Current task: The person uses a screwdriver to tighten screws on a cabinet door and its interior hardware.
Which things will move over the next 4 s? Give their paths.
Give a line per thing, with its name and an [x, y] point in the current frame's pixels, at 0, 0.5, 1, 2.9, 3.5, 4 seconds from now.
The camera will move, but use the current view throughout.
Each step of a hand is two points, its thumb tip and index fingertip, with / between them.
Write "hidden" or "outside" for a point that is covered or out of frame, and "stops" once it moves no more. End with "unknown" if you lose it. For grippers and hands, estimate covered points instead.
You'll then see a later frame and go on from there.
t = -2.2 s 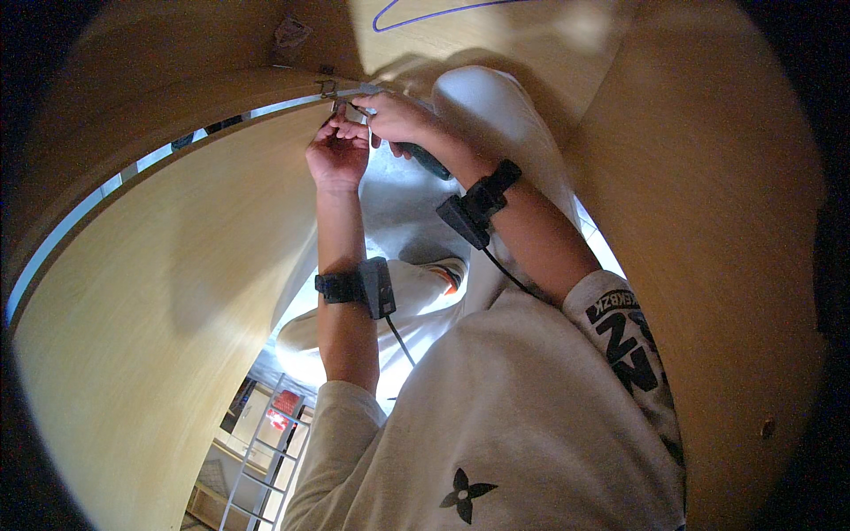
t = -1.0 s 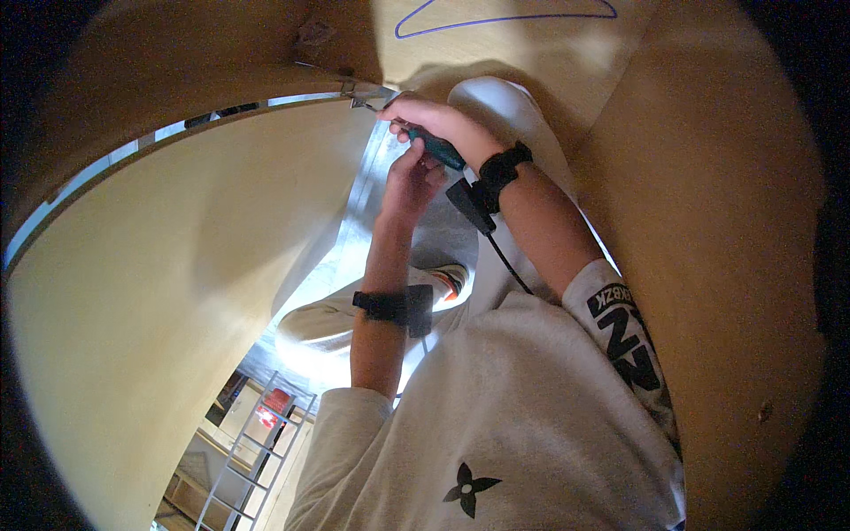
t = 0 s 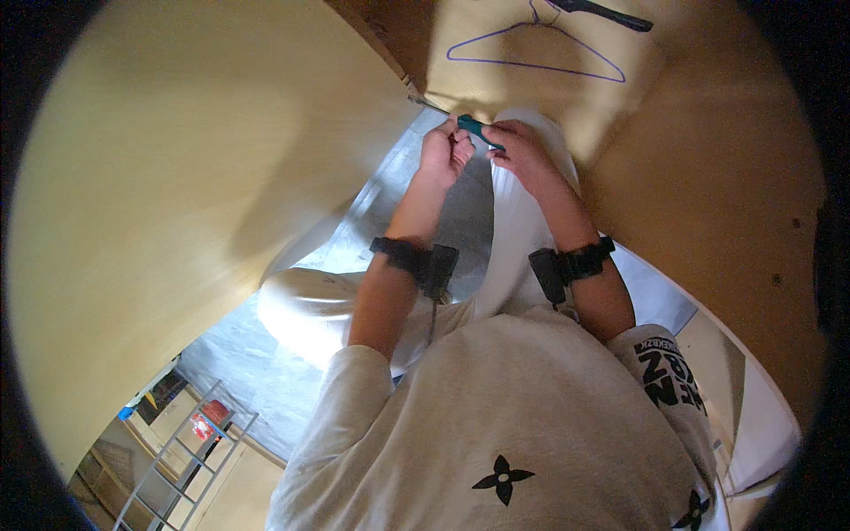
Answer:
green-handled screwdriver: [462, 122] [482, 111] [506, 112] [495, 120] [489, 124] [482, 124]
left hand: [451, 113]/[456, 122] [460, 116]/[471, 114] [435, 157]/[444, 159] [451, 179]/[456, 183] [479, 110]/[489, 116] [468, 102]/[477, 110]
right hand: [486, 128]/[484, 129] [520, 105]/[516, 120] [534, 128]/[533, 121] [509, 131]/[512, 126] [503, 140]/[505, 132] [507, 150]/[514, 133]

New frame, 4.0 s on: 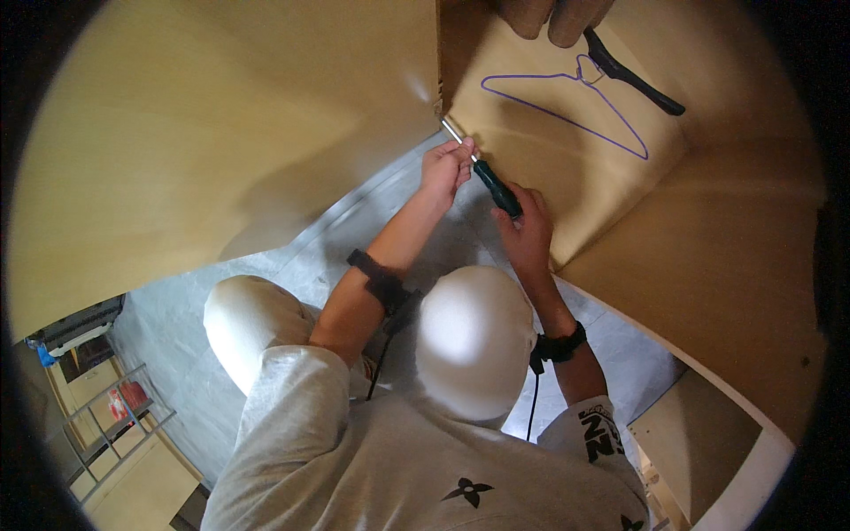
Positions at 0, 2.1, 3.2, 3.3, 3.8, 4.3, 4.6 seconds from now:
green-handled screwdriver: [479, 166] [479, 170] [471, 171] [468, 174] [465, 174] [458, 173] [514, 162]
left hand: [471, 137]/[478, 148] [444, 118]/[456, 122] [436, 116]/[448, 119] [439, 117]/[451, 120] [437, 114]/[447, 120] [433, 113]/[444, 120] [431, 120]/[443, 125]
right hand: [501, 202]/[513, 184] [488, 189]/[480, 175] [473, 192]/[484, 173] [473, 190]/[482, 171] [471, 190]/[474, 175] [482, 185]/[460, 185] [514, 178]/[503, 185]

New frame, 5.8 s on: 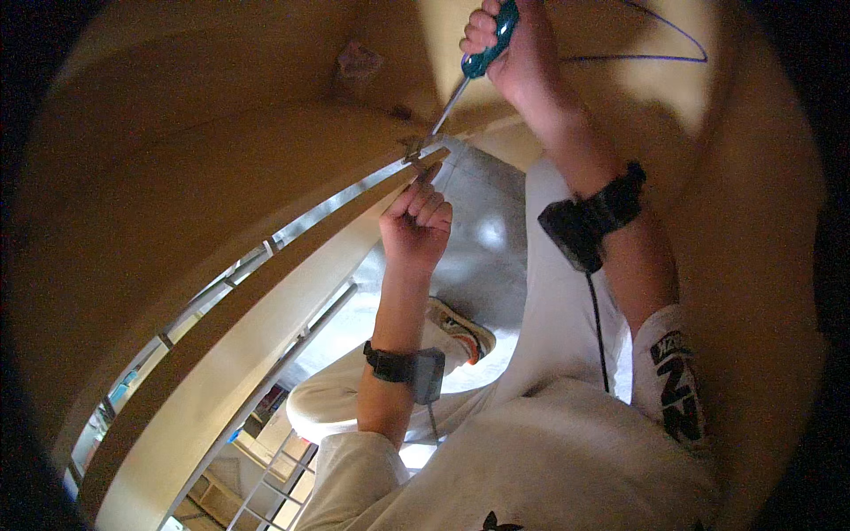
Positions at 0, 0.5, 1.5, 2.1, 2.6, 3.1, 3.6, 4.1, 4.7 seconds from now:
green-handled screwdriver: [473, 66] [455, 70] [452, 75] [457, 76] [437, 77] [424, 63] [439, 69] [442, 81] [460, 75]
left hand: [409, 185]/[435, 164] [421, 185]/[444, 164] [455, 165]/[472, 147] [465, 157]/[484, 141] [467, 153]/[486, 138] [464, 151]/[482, 135] [460, 158]/[479, 144] [461, 162]/[477, 150] [478, 173]/[492, 163]
right hand: outside/[499, 10] outside/[480, 16] [468, 4]/[468, 27] [469, 7]/[467, 26] [454, 7]/[447, 21] [430, 0]/[419, 11] outside/[441, 12] [453, 10]/[452, 28] [472, 12]/[469, 22]

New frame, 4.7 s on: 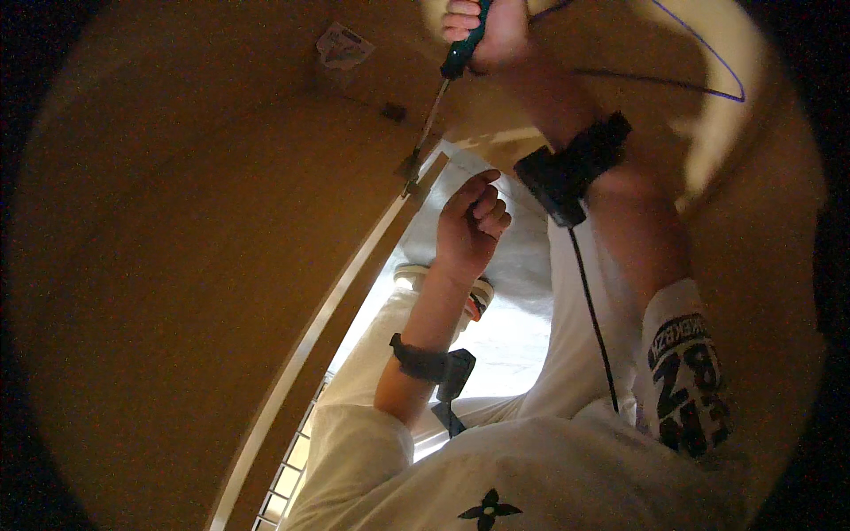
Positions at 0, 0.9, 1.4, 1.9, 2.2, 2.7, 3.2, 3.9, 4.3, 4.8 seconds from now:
green-handled screwdriver: [452, 68] [447, 74] [451, 73] [503, 19] [440, 71] [278, 471] [200, 401] [257, 427] hidden hidden
left hand: [469, 186]/[485, 176] [474, 196]/[487, 188] [453, 209]/[464, 197] [352, 374]/[358, 354] [348, 456]/[348, 449] [316, 416]/[315, 411] [330, 435]/[329, 433] [323, 485]/[324, 482] [292, 508]/[292, 507] outside
right hand: outside/[469, 4] outside outside outside outside [213, 440]/[175, 450] [215, 399]/[195, 392] [259, 408]/[253, 392] outside unknown

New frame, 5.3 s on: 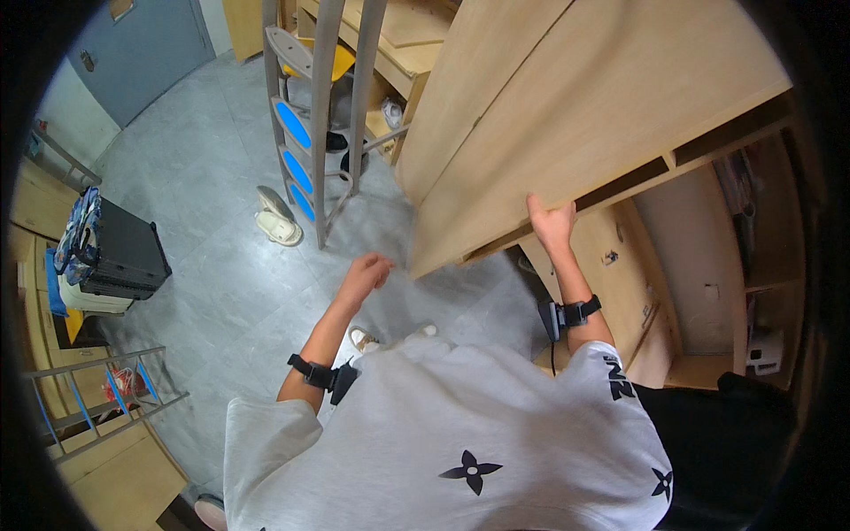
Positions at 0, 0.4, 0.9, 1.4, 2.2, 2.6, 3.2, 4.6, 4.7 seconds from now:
green-handled screwdriver: hidden hidden hidden hidden hidden [611, 285] [603, 291] [611, 265] [610, 265]
wooden cabinet door: [598, 106] [561, 145] [547, 160] [547, 160] [547, 160] [534, 147] [638, 177] stops
small metal hinge body: [611, 258] [611, 258] [611, 258] [611, 258] [606, 251] [611, 251] [597, 270] [570, 261] [570, 260]
left hand: [388, 258]/[393, 263] [399, 274]/[406, 276] [430, 321]/[437, 319] [564, 278]/[567, 276] [511, 263]/[505, 265] [443, 237]/[437, 236] [561, 261]/[556, 261] [554, 263]/[550, 259] [553, 262]/[550, 259]
right hand: [532, 190]/[540, 182] [516, 226]/[529, 220] [518, 325]/[516, 320] [559, 284]/[558, 279] [597, 256]/[600, 248] [604, 259]/[607, 251] [589, 272]/[586, 276] [602, 245]/[601, 244] [603, 246]/[601, 244]

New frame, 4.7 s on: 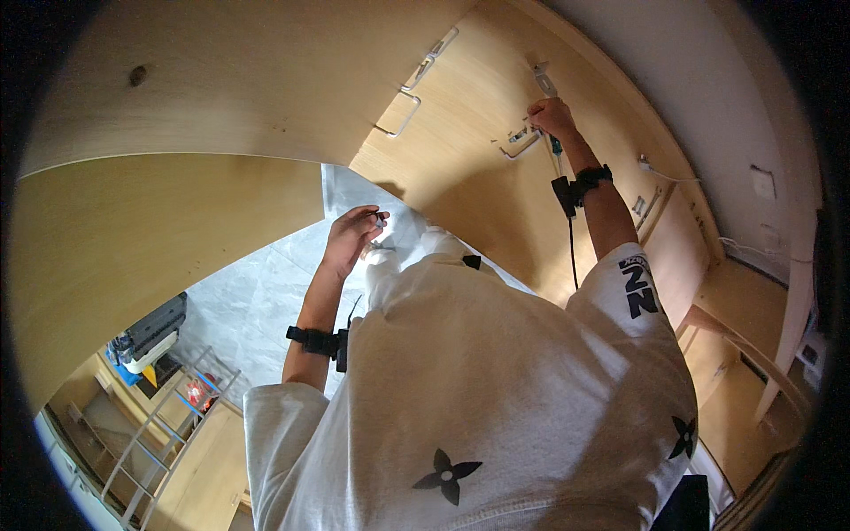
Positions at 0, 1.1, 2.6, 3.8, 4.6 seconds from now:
green-handled screwdriver: [556, 146] hidden [397, 308] [360, 288] [355, 285]
small metal hinge body: [379, 219] [223, 257] [321, 212] [371, 206] [372, 232]
small metal hinge plate: [531, 118] hidden [331, 260] [339, 245] [349, 252]
left hand: [374, 217]/[379, 207] [236, 246]/[229, 243] [339, 210]/[353, 215] [389, 216]/[409, 217] [386, 244]/[404, 237]
right hand: [532, 117]/[531, 114] [372, 210]/[365, 205] [369, 254]/[376, 251] [399, 255]/[402, 249] [398, 252]/[401, 254]

